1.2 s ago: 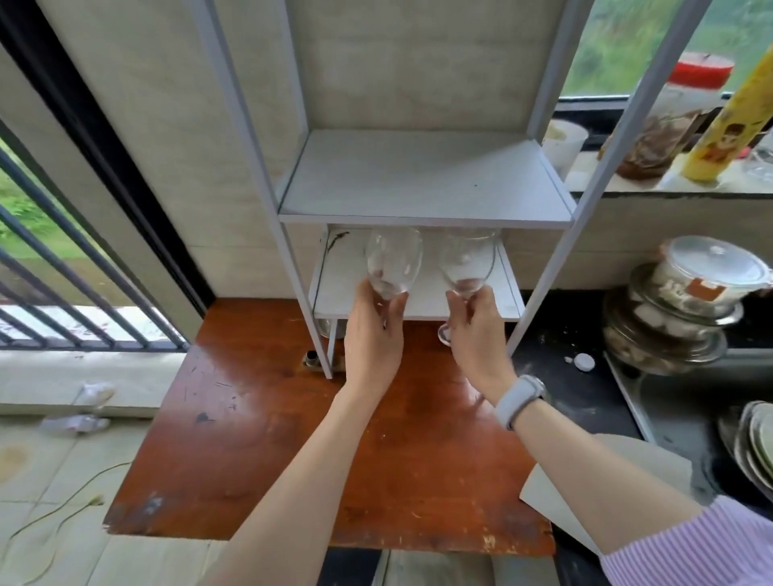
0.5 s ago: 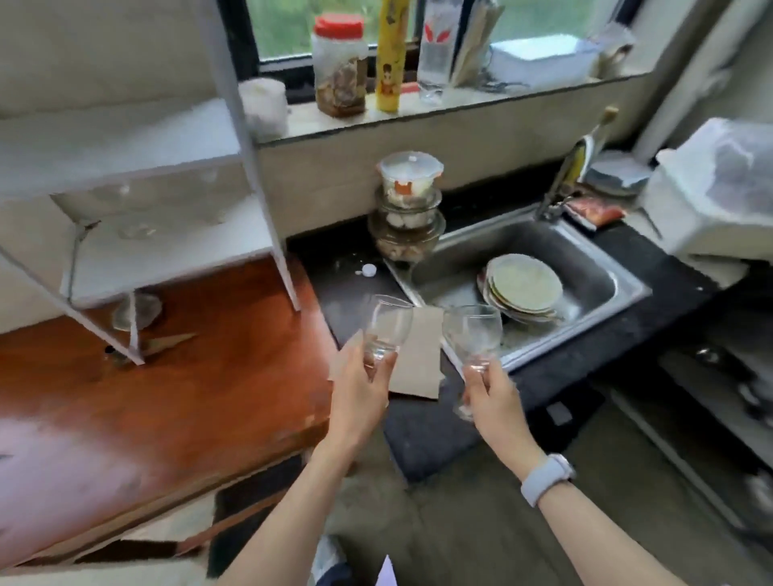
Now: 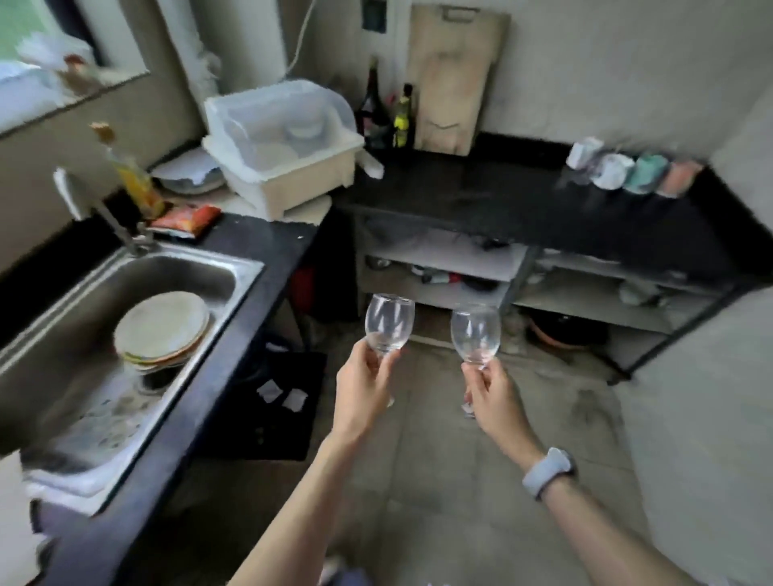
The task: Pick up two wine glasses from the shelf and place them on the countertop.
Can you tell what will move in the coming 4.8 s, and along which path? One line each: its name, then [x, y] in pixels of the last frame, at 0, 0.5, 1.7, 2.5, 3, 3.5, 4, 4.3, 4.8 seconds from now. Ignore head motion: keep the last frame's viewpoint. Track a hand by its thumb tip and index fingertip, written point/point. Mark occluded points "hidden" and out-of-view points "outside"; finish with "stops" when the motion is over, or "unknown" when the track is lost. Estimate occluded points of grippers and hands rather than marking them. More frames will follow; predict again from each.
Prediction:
clear wine glass: [388, 335] [561, 218] [667, 197] [666, 198] [676, 194] stops
clear wine glass: [475, 346] [640, 239] [709, 194] [700, 198] [707, 195] stops
left hand: [394, 349]/[390, 346] [576, 214]/[567, 220] [685, 191]/[674, 185] [682, 197]/[669, 191] [601, 200]/[588, 195] [486, 378]/[455, 380] outside outside unknown
right hand: [463, 365]/[466, 375] [628, 242]/[627, 252] [701, 195]/[702, 194] [697, 202]/[700, 202] [637, 200]/[626, 199] [506, 299]/[480, 298] outside outside outside

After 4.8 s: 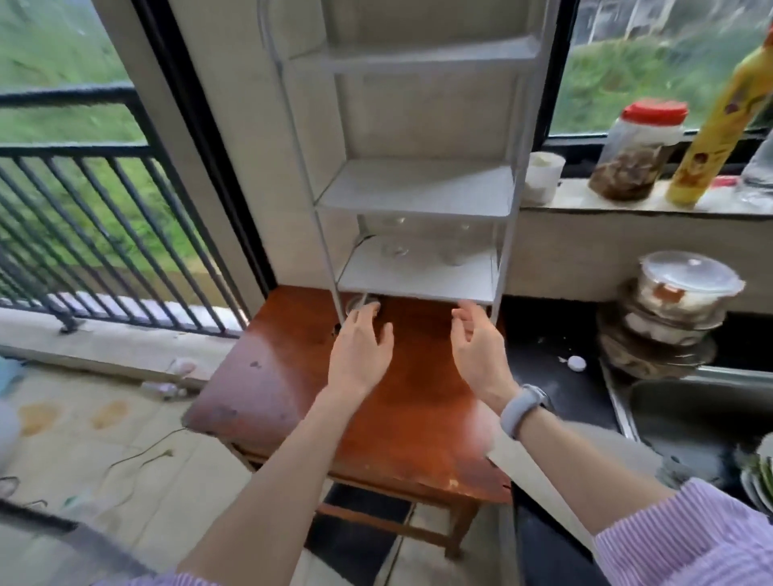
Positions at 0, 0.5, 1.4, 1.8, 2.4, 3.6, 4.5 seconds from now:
clear wine glass: [399, 226] [399, 226] [396, 269] [457, 397] hidden hidden hidden
clear wine glass: [461, 233] [461, 233] [437, 271] [535, 442] hidden hidden hidden
left hand: [387, 320]/[377, 300] [403, 245]/[375, 224] [397, 268]/[386, 260] [472, 411]/[459, 384] unknown
right hand: [455, 317]/[455, 297] [451, 247]/[459, 237] [418, 277]/[436, 268] [519, 457]/[532, 443] unknown

